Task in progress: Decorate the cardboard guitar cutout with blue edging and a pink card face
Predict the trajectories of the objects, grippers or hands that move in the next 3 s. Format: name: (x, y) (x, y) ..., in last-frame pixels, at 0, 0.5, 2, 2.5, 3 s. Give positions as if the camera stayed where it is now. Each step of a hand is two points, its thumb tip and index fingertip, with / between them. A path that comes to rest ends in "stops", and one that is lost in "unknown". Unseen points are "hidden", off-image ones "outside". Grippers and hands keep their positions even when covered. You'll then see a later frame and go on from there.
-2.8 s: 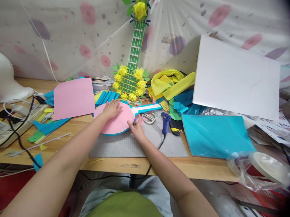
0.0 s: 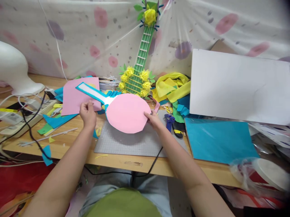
large white cardboard sheet: (240, 87) (240, 87) (240, 87) (233, 87) (268, 48)
left hand: (91, 102)/(94, 106) (135, 131)/(136, 125) (137, 120)/(136, 121) (137, 121)/(136, 121) (138, 118)/(137, 119)
right hand: (143, 112)/(146, 109) (141, 112)/(143, 113) (179, 119)/(183, 121) (180, 113)/(184, 111) (176, 116)/(178, 112)

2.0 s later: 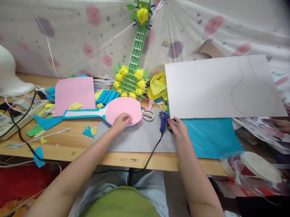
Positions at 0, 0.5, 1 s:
large white cardboard sheet: (222, 87) (216, 82) (239, 46)
right hand: (173, 116)/(176, 118) (173, 110)/(177, 108) (169, 112)/(172, 109)

